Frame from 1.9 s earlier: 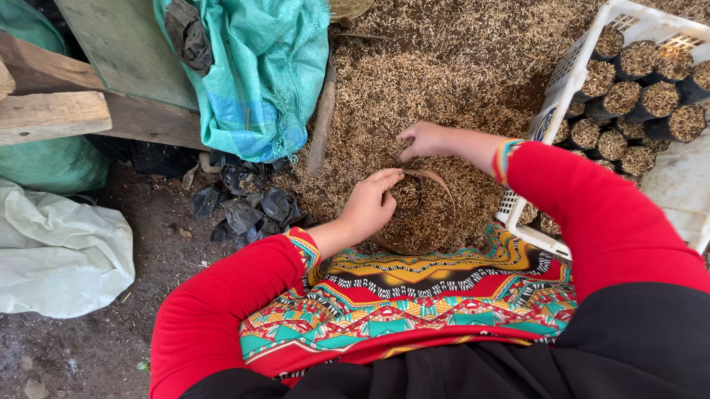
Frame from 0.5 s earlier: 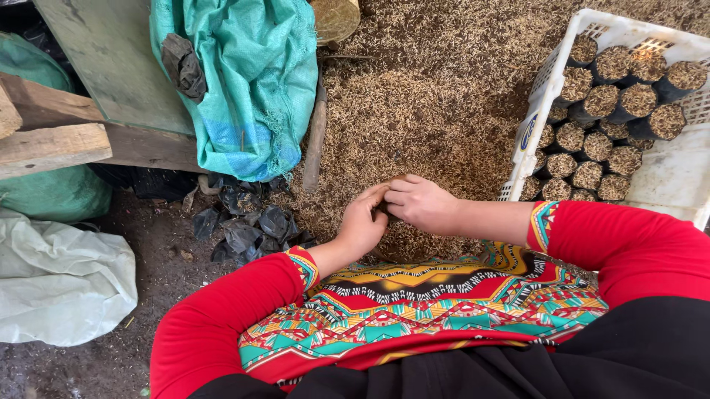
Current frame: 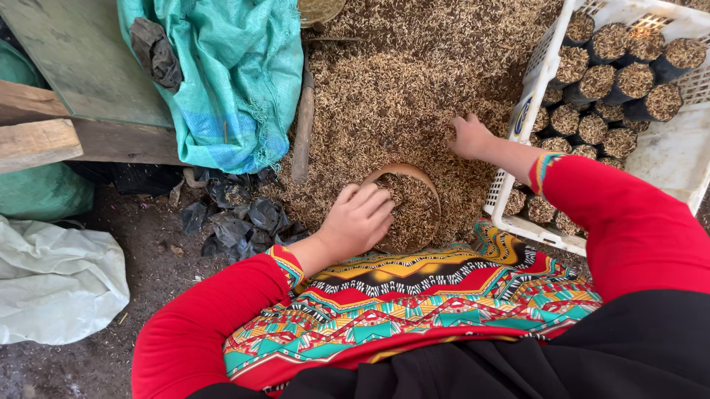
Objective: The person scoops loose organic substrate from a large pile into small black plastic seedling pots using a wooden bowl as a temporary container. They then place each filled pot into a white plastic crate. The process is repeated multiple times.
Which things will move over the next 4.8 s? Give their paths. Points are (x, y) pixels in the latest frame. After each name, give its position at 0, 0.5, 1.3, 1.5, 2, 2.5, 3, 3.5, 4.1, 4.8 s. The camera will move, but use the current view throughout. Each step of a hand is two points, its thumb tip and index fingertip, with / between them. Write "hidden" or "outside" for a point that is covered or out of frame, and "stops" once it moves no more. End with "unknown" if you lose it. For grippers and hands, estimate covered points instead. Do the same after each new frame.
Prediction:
left hand: (387, 222)/(390, 204) (384, 202)/(378, 193) (371, 195)/(365, 198) (370, 198)/(368, 199) (372, 201)/(379, 204) (375, 203)/(376, 211) (377, 203)/(368, 201) (383, 221)/(395, 209) (375, 192)/(358, 191) (377, 212)/(377, 225)
right hand: (446, 144)/(445, 123) (428, 169)/(422, 156) (405, 215)/(382, 205) (405, 214)/(385, 206) (410, 213)/(384, 203) (407, 211)/(386, 206) (403, 191)/(396, 186) (445, 179)/(440, 156) (424, 167)/(419, 164) (404, 216)/(386, 207)

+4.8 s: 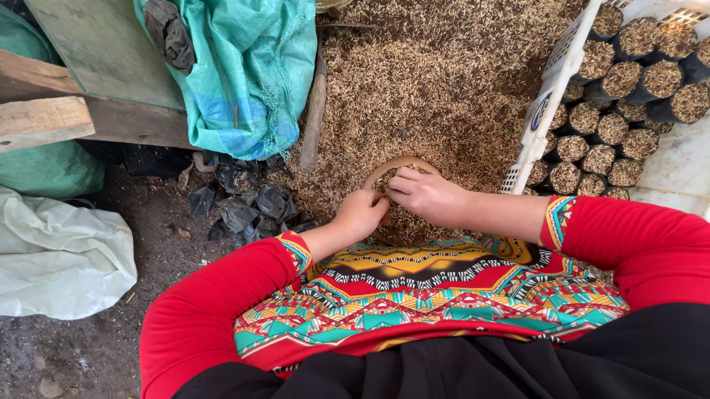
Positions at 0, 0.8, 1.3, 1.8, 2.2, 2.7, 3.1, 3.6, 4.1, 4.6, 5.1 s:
black plastic seedling pot: (388, 191) (388, 194) (391, 190) (389, 191) (388, 188) (396, 190) (401, 188) (398, 194) (394, 182) (408, 178) (418, 178)
left hand: (386, 203)/(385, 216) (386, 203)/(390, 217) (385, 199)/(390, 212) (381, 183)/(375, 171) (378, 182)/(367, 183) (387, 187)/(387, 206) (385, 184)/(377, 189) (390, 184)/(390, 192) (386, 186)/(391, 194) (396, 185)/(382, 180) (397, 180)/(395, 180)
right hand: (413, 207)/(395, 198) (411, 206)/(390, 197) (414, 214)/(404, 208) (404, 187)/(388, 176) (416, 190)/(392, 180) (408, 194)/(396, 188) (430, 166)/(413, 154) (423, 196)/(400, 181) (414, 199)/(399, 192) (412, 179)/(406, 164) (417, 177)/(419, 170)

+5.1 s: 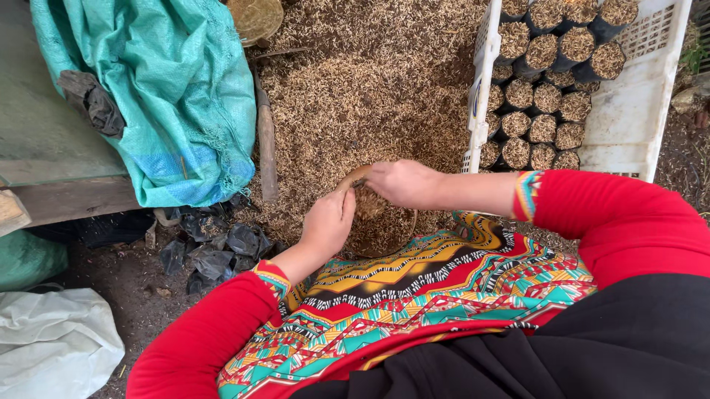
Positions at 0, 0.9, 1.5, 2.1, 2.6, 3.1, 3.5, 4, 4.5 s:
black plastic seedling pot: (366, 191) (512, 99) (496, 77) stops
black plastic seedling pot: hidden hidden hidden (255, 239) (297, 177) (331, 155) (329, 170) (324, 169) (269, 149)
left hand: (351, 194)/(352, 194) (319, 181)/(325, 194) (238, 247)/(239, 238) (248, 229)/(242, 234) (293, 166)/(270, 178) (313, 168)/(297, 170) (307, 159)/(304, 137) (304, 174)/(312, 156) (258, 167)/(259, 141)
right hand: (371, 188)/(372, 181) (513, 65)/(512, 85) (510, 93)/(524, 99) (491, 93)/(501, 98) (340, 171)/(345, 159) (357, 139)/(357, 128) (333, 169)/(337, 141) (325, 143)/(325, 131) (310, 129)/(318, 123)

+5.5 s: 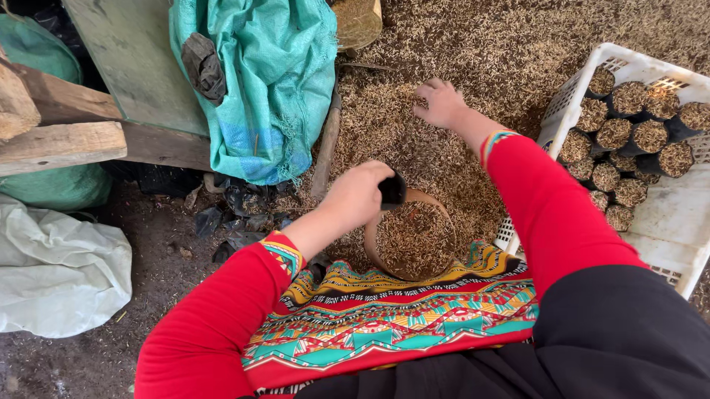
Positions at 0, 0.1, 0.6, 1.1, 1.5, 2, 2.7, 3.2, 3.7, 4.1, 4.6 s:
black plastic seedling pot: (392, 190) (403, 200) (406, 218) (413, 222) (410, 209) (403, 212) (413, 220) (410, 216) (404, 211) (408, 213) (411, 222)
left hand: (373, 189)/(391, 177) (382, 200)/(400, 187) (390, 221)/(407, 208) (397, 219)/(411, 213) (399, 209)/(409, 194) (400, 218)/(402, 207) (397, 217)/(413, 206) (394, 209)/(405, 199) (395, 215)/(401, 195) (398, 218)/(411, 201) (405, 244)/(413, 230)
right hand: (413, 114)/(415, 97) (409, 127)/(415, 96) (453, 139)/(466, 114) (418, 191)/(414, 165) (424, 177)/(411, 162) (414, 214)/(402, 195) (436, 187)/(458, 174) (427, 177)/(422, 152) (419, 217)/(405, 197) (437, 208)/(419, 213) (418, 185)/(426, 167)

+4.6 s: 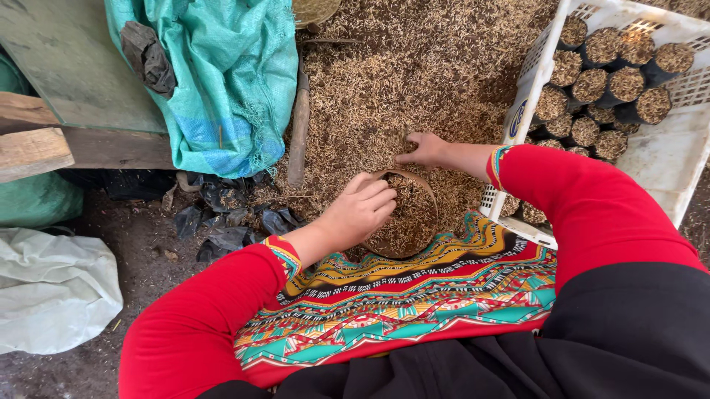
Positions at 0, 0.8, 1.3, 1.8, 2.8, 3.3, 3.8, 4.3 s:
left hand: (386, 219)/(393, 204) (381, 194)/(380, 175) (376, 193)/(369, 196) (377, 195)/(373, 196) (381, 216)/(396, 201) (384, 216)/(391, 208) (373, 217)/(387, 207) (367, 212)/(374, 203)
right hand: (398, 160)/(406, 142) (403, 192)/(382, 181) (406, 203)/(382, 187) (405, 206)/(398, 200) (431, 185)/(428, 168) (436, 190)/(434, 171) (411, 170)/(396, 160) (405, 203)/(390, 191)

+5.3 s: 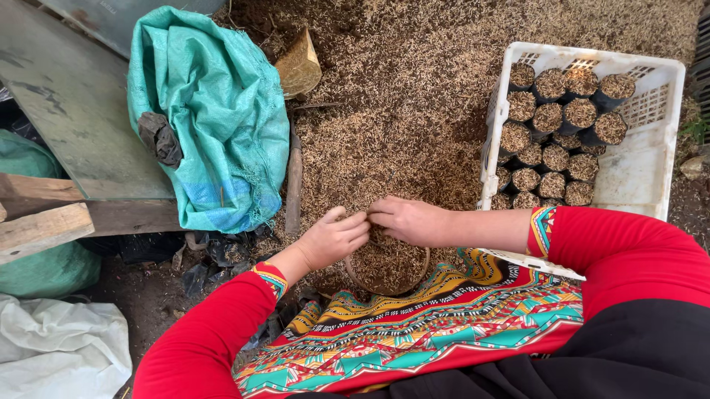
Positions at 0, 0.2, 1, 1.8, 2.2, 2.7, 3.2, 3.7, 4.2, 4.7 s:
left hand: (355, 244)/(363, 235) (357, 242)/(359, 238) (362, 227)/(362, 215) (371, 221)/(370, 220) (360, 251)/(373, 237) (362, 257)/(370, 247) (360, 259)/(367, 250) (368, 223)/(365, 220) (363, 245)/(367, 231) (359, 254)/(369, 243)
right hand: (389, 233)/(376, 222) (389, 236)/(378, 230) (395, 238)/(378, 234) (395, 245)/(376, 241) (391, 224)/(382, 214) (395, 244)/(378, 238) (393, 249)/(383, 246) (398, 240)/(380, 232) (407, 187)/(399, 183) (404, 206)/(397, 201)

